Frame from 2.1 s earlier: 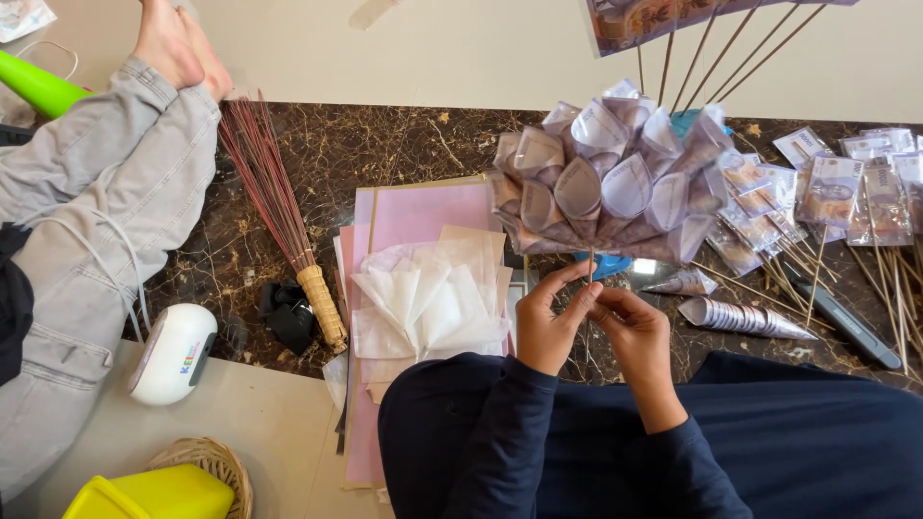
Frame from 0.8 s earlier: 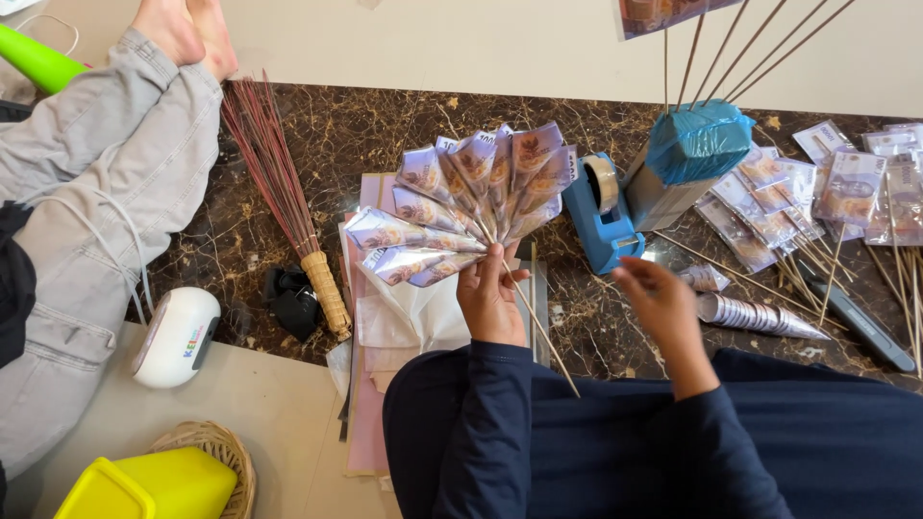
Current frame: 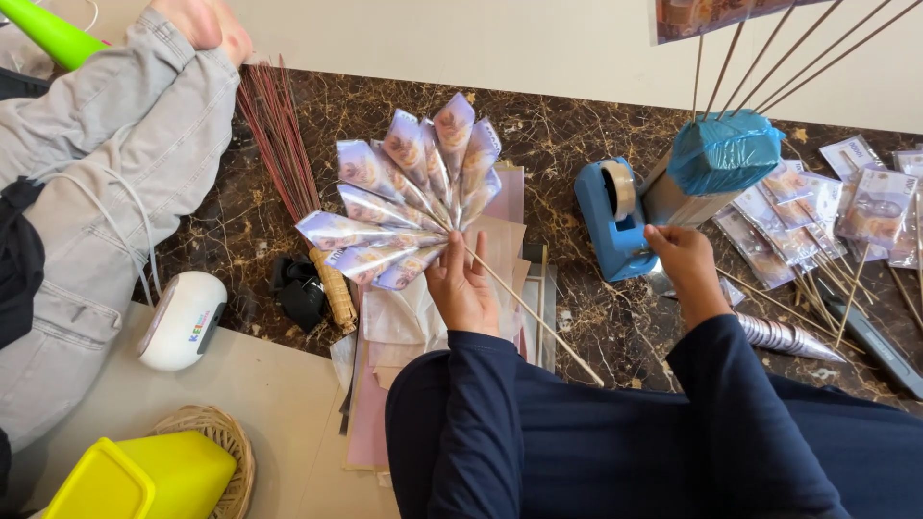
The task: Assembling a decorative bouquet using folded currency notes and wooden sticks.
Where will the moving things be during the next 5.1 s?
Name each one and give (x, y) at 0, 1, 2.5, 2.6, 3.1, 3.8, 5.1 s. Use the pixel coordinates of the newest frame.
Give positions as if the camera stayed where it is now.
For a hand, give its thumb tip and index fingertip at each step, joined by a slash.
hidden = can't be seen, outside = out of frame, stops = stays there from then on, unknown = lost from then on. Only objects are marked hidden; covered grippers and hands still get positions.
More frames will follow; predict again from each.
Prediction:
fan of rolled banknote cones on a wooden stick: (412, 195) (500, 189) (534, 200) (531, 204) (520, 212) (524, 215) (529, 208)
left hand: (456, 234)/(440, 230) (520, 247)/(504, 230) (534, 252)/(523, 238) (534, 248)/(516, 235) (519, 245)/(492, 236) (523, 252)/(482, 238) (536, 259)/(516, 246)
right hand: (645, 231)/(648, 240) (657, 282)/(664, 284) (546, 252)/(558, 259) (543, 255)/(556, 263) (538, 275)/(544, 271) (547, 280)/(570, 268) (560, 282)/(582, 258)

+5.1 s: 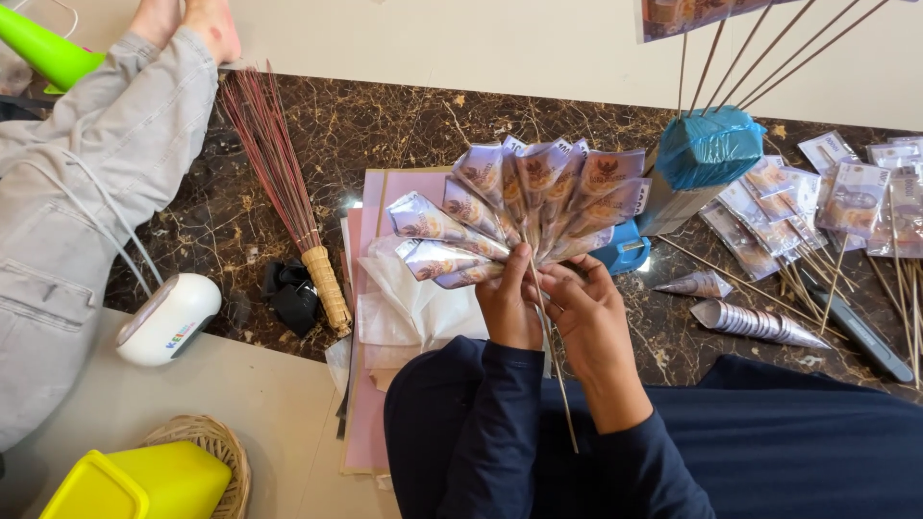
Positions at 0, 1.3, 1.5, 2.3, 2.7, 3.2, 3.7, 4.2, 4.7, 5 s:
fan of rolled banknote cones on a wooden stick: (519, 209) (458, 209) (439, 211) (409, 212) (428, 216) (472, 209) (502, 213) (521, 217) (548, 223) (545, 222)
left hand: (528, 259)/(508, 248) (469, 244)/(462, 240) (457, 246)/(451, 241) (434, 246)/(427, 238) (452, 248)/(440, 237) (488, 245)/(474, 234) (514, 254)/(501, 244) (523, 253)/(525, 251) (539, 256)/(543, 247) (540, 257)/(542, 241)
right hand: (552, 280)/(573, 256) (631, 253)/(644, 249) (641, 241)/(655, 242) (639, 272)/(645, 280) (647, 283)/(651, 286) (597, 266)/(592, 268) (541, 254)/(536, 262) (540, 253)/(538, 264) (559, 238)/(552, 268) (556, 242)/(552, 275)

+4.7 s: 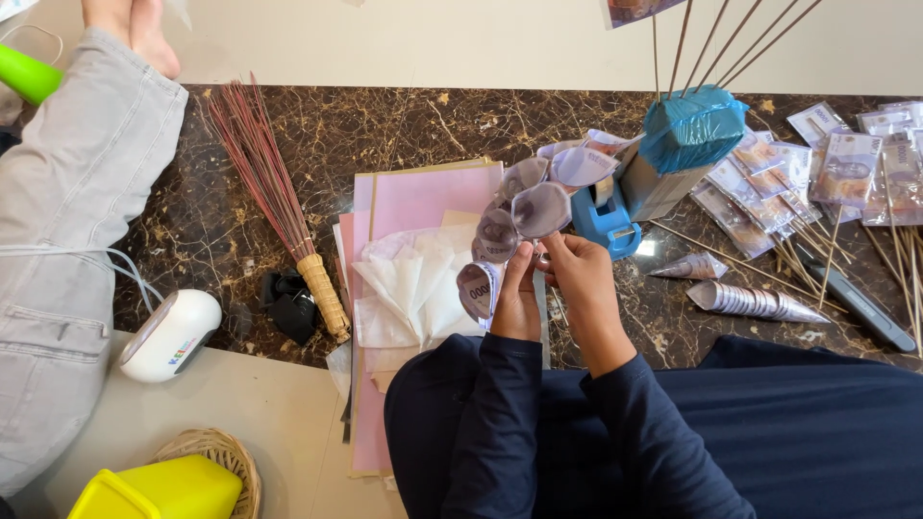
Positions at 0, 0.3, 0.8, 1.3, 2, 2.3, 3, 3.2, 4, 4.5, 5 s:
fan of rolled banknote cones on a wooden stick: (531, 209) (528, 208) (505, 207) (517, 212) (519, 213) (520, 213) (539, 213) (542, 212) (547, 212) (547, 211) (572, 212)
left hand: (524, 243)/(528, 234) (524, 244)/(526, 228) (513, 244)/(483, 229) (519, 247)/(484, 230) (520, 246)/(484, 227) (521, 245)/(481, 230) (539, 245)/(497, 228) (540, 248)/(502, 231) (546, 249)/(501, 228) (543, 241)/(502, 222) (558, 244)/(534, 237)
right hand: (543, 223)/(539, 254) (540, 228)/(539, 261) (535, 251)/(538, 256) (546, 250)/(546, 256) (550, 246)/(550, 257) (533, 261)/(541, 264) (539, 263)/(550, 265) (538, 263)/(558, 260) (544, 262)/(575, 249) (539, 263)/(579, 248) (566, 249)/(583, 243)

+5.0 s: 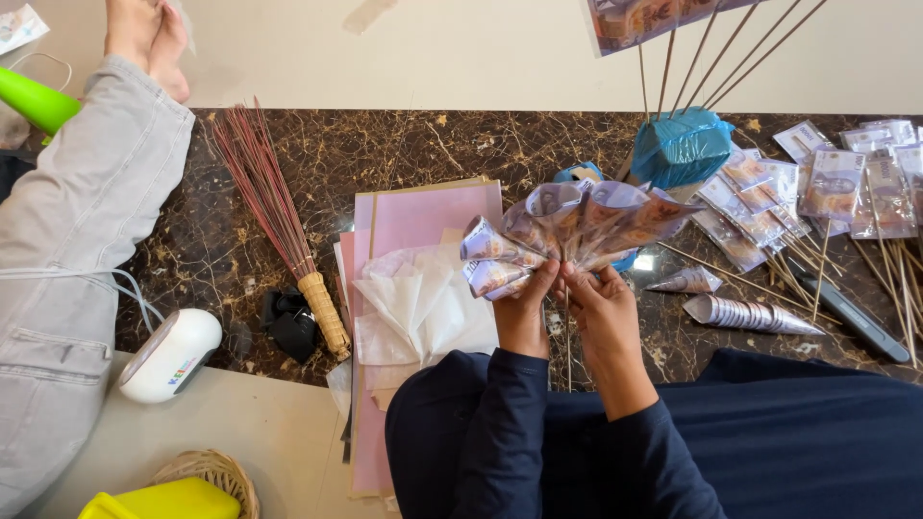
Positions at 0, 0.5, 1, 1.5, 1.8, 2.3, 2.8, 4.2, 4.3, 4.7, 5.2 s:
fan of rolled banknote cones on a wooden stick: (571, 231) (598, 226) (589, 222) (585, 223) (572, 219) (510, 210) (490, 216) (502, 216) (503, 214) (509, 213) (524, 209)
left hand: (557, 262)/(534, 255) (586, 275)/(558, 258) (582, 270)/(560, 258) (579, 269)/(560, 258) (570, 263)/(553, 258) (527, 255)/(514, 254) (505, 249)/(492, 247) (503, 251)/(498, 247) (505, 252)/(502, 248) (503, 249)/(505, 250) (512, 252)/(510, 249)
right hand: (566, 267)/(582, 260) (597, 261)/(602, 260) (589, 249)/(594, 260) (572, 251)/(595, 247) (571, 258)/(586, 245) (633, 264)/(646, 254) (615, 225)/(619, 236) (631, 295)/(634, 295) (615, 280)/(616, 279) (542, 256)/(542, 255) (538, 251)/(539, 252)

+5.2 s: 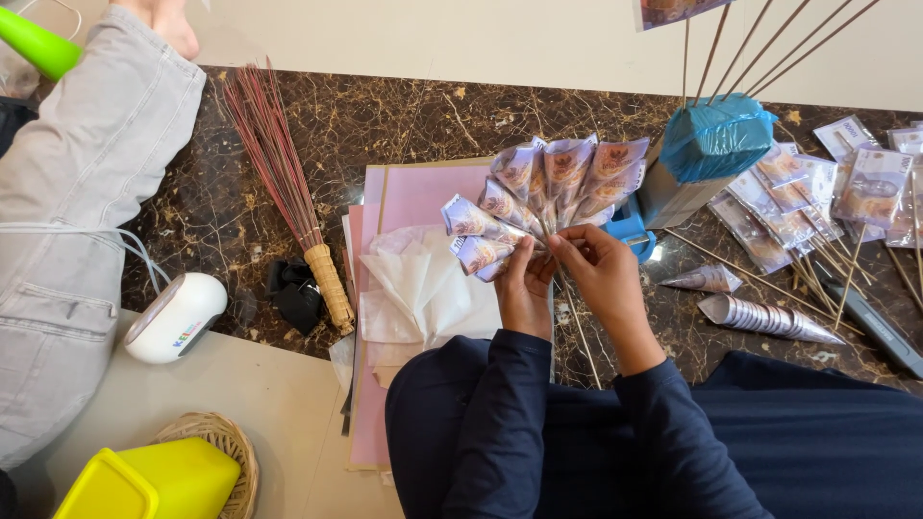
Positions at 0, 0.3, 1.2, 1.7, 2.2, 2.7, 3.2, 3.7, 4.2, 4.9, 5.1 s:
fan of rolled banknote cones on a wooden stick: (542, 196) (543, 196) (533, 202) (542, 201) (541, 202) (543, 204) (547, 205) (551, 204) (547, 210) (541, 215) (542, 217)
left hand: (527, 240)/(524, 237) (529, 242)/(523, 239) (532, 235)/(512, 224) (531, 244)/(522, 230) (533, 242)/(518, 227) (533, 241)/(519, 228) (534, 243)/(531, 230) (541, 247)/(527, 227) (536, 248)/(515, 232) (549, 247)/(499, 227) (550, 249)/(502, 230)
right hand: (555, 241)/(556, 242) (556, 240)/(559, 243) (559, 242)/(561, 248) (554, 238)/(556, 242) (554, 240)/(559, 247) (555, 241)/(556, 246) (554, 237)/(556, 244) (542, 232)/(568, 255) (548, 246)/(589, 257) (561, 264)/(586, 247) (563, 260)/(593, 240)

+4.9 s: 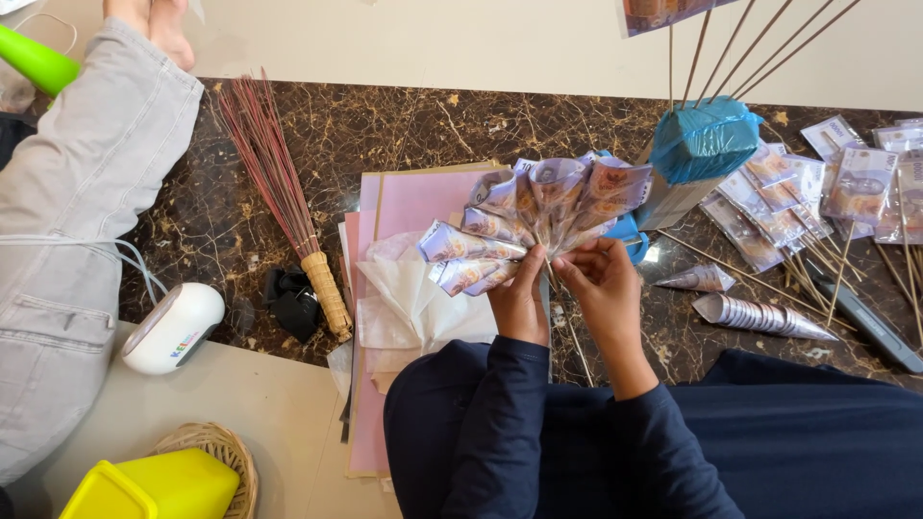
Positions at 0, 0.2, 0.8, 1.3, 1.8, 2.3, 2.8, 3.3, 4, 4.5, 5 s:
fan of rolled banknote cones on a wooden stick: (537, 216) (537, 219) (549, 218) (538, 222) (490, 209) (497, 210) (497, 210) (497, 213) (522, 214) stops
left hand: (544, 248)/(495, 230) (546, 250)/(499, 233) (553, 250)/(507, 229) (546, 247)/(502, 238) (514, 243)/(486, 235) (520, 242)/(494, 236) (520, 247)/(501, 239) (515, 246)/(501, 239) (527, 248)/(518, 239) (529, 243)/(532, 252) (535, 246)/(540, 252)
right hand: (557, 265)/(581, 247) (559, 260)/(588, 240) (566, 262)/(588, 243) (553, 258)/(571, 241) (632, 238)/(655, 232) (630, 224)/(637, 230) (640, 268)/(645, 275) (645, 281)/(654, 284) (546, 247)/(543, 251) (540, 246)/(538, 252) (538, 248)/(540, 254)

